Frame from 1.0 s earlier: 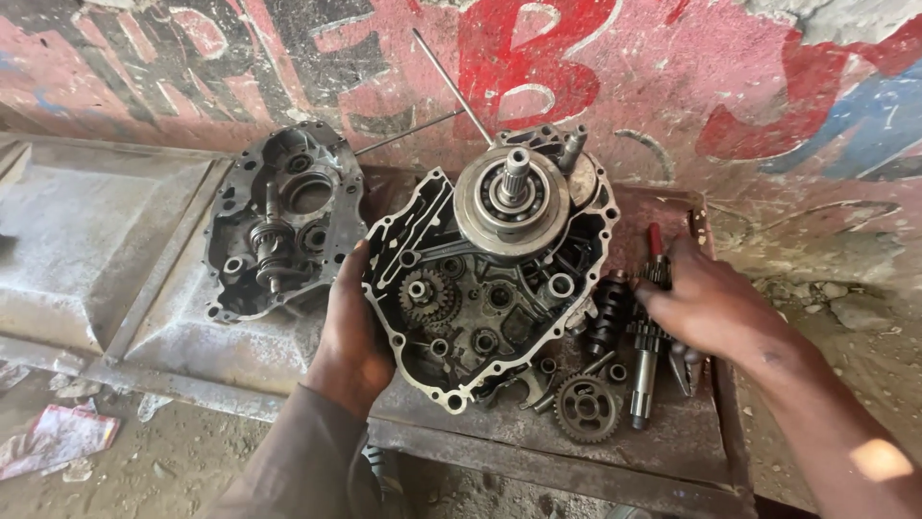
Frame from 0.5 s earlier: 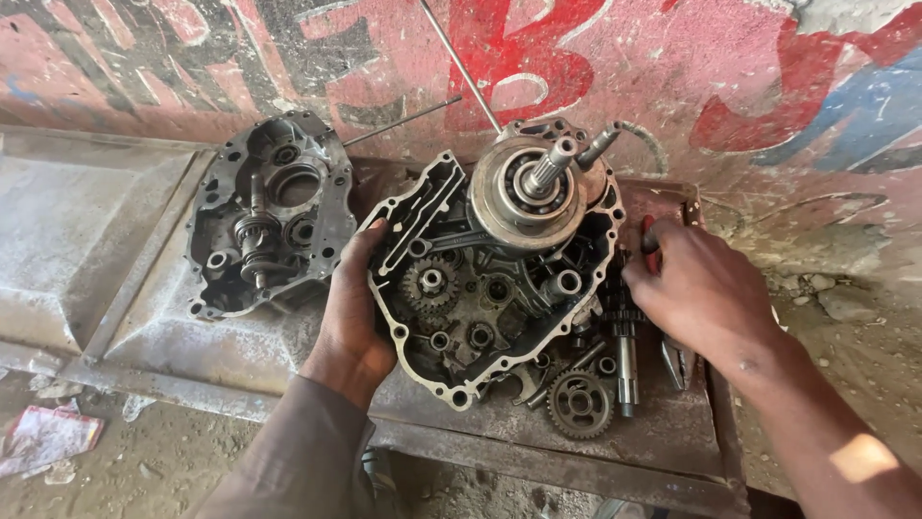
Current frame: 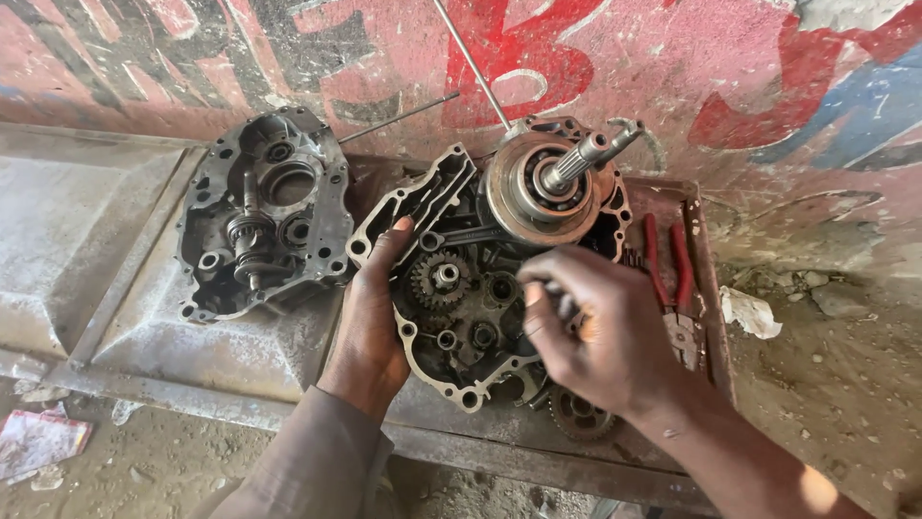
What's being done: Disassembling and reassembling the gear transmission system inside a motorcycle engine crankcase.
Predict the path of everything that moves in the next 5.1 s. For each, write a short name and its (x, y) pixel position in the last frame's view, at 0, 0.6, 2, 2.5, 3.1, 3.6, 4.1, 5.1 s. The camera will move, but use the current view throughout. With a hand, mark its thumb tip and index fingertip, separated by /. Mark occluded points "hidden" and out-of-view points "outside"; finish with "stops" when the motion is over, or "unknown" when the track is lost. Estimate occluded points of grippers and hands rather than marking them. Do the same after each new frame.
left hand: (411, 221)/(440, 221) (399, 219)/(433, 226) (401, 216)/(438, 222) (433, 203)/(436, 226) (414, 216)/(435, 220) (418, 210)/(437, 221) (422, 213)/(435, 223) (423, 201)/(443, 213)
right hand: (527, 297)/(520, 294) (421, 276)/(439, 271) (410, 303)/(419, 245) (484, 280)/(448, 195) (520, 283)/(474, 191) (524, 258)/(498, 161) (545, 241)/(601, 116) (553, 230)/(617, 91)

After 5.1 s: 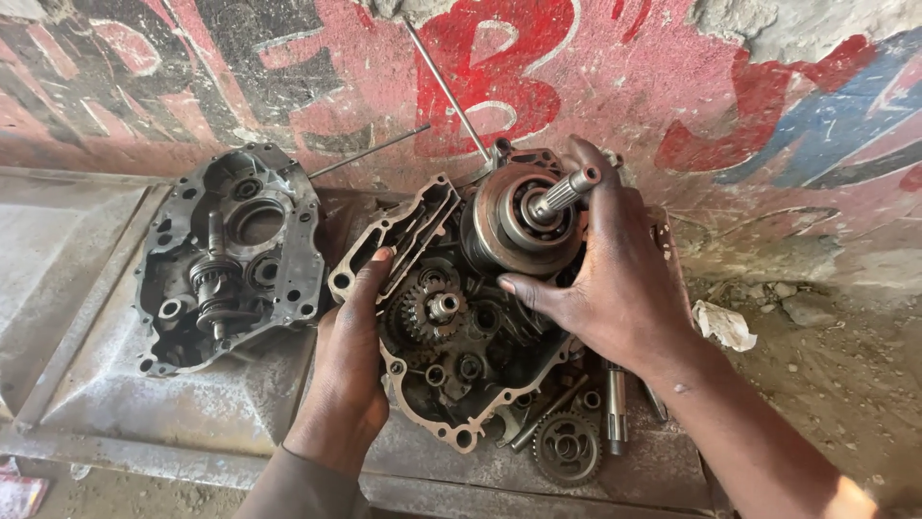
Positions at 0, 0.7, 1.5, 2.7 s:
right hand: (525, 269)/(580, 134) (513, 281)/(571, 146) (510, 281)/(574, 167) (589, 311)/(627, 175)

